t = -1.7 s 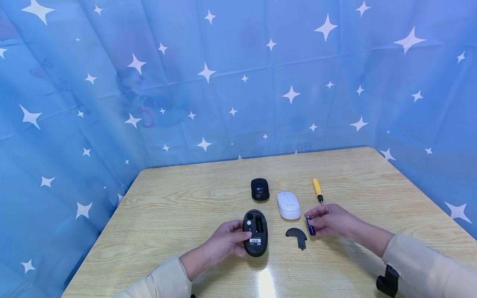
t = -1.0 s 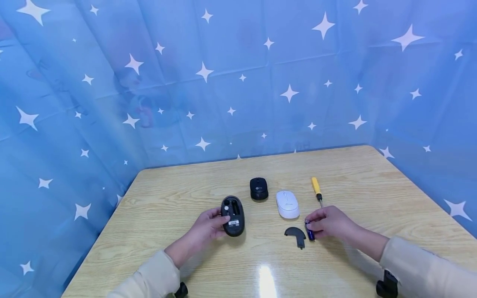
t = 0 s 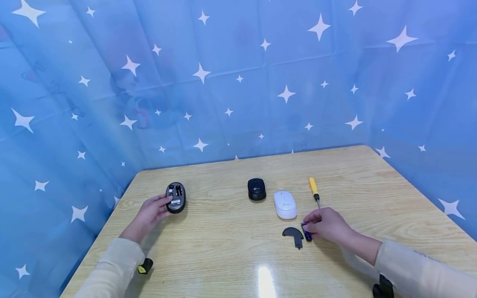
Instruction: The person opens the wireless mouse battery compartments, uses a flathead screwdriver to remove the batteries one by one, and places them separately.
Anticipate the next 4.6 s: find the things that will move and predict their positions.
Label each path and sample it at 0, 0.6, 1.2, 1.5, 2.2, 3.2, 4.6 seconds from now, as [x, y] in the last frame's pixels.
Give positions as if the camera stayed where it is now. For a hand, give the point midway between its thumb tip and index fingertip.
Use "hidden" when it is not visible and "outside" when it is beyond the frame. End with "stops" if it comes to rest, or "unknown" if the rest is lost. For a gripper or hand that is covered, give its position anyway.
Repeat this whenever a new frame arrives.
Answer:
black wireless mouse with open battery compartment: [175, 198] [162, 200] [161, 202] stops
left hand: [176, 196] [162, 198] [160, 200] [159, 201] [158, 202] [155, 201] [191, 188]

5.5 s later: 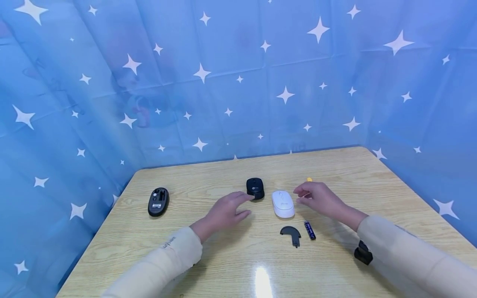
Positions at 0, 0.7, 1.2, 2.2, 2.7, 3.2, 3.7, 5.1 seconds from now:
white wireless mouse: [283, 204] [284, 204] [284, 205] [284, 204] [285, 202] [283, 200] [278, 196] [261, 218]
left hand: [258, 205] [279, 211] [284, 211] [289, 208] [288, 206] [284, 202] [280, 199] [260, 210]
right hand: [302, 197] [299, 203] [298, 203] [296, 204] [297, 203] [295, 199] [291, 195] [275, 212]

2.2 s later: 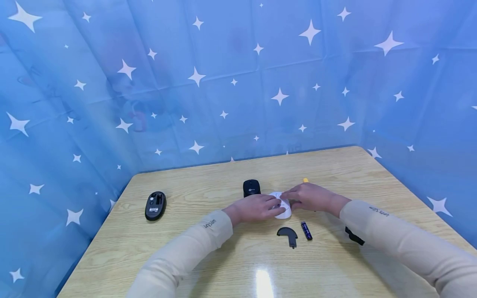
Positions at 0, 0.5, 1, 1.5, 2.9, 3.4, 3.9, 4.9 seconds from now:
white wireless mouse: [280, 205] [281, 203] [279, 201] [274, 197] [257, 219] [255, 228] [253, 230] [254, 235]
left hand: [285, 209] [284, 207] [279, 203] [275, 200] [256, 211] [255, 220] [254, 223] [256, 226]
right hand: [292, 204] [293, 203] [291, 200] [287, 196] [270, 213] [268, 222] [266, 222] [257, 220]

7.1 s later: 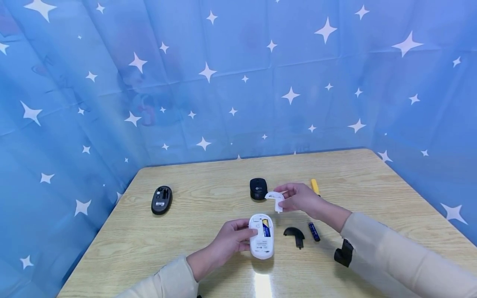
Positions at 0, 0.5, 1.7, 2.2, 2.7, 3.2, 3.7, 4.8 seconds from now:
white battery cover: [277, 198] [279, 205] stops
right hand: [283, 199] [285, 207] [285, 210] [286, 210] [287, 210] [289, 207] [303, 183] [323, 179]

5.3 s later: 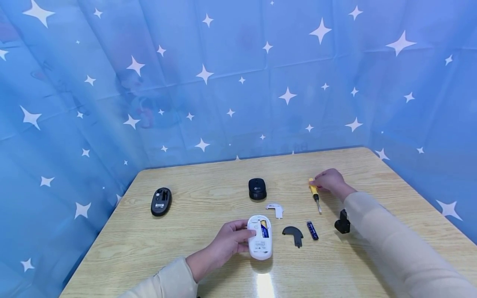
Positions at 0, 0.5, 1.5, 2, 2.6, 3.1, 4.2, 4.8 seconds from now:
yellow-handled flathead screwdriver: [315, 195] [314, 194] [311, 193] [303, 188] [281, 192] [268, 197] [263, 204] [268, 196]
right hand: [319, 181] [316, 182] [312, 178] [305, 170] [289, 171] [277, 181] [265, 198] [272, 180]

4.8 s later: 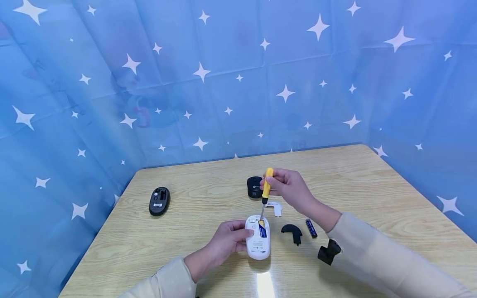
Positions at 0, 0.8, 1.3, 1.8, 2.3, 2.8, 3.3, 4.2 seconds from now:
yellow-handled flathead screwdriver: [266, 195] [267, 199] [268, 200] [268, 203] [268, 205] [269, 194] [263, 199] [269, 199]
right hand: [270, 179] [274, 184] [274, 187] [274, 190] [274, 193] [277, 180] [268, 188] [275, 181]

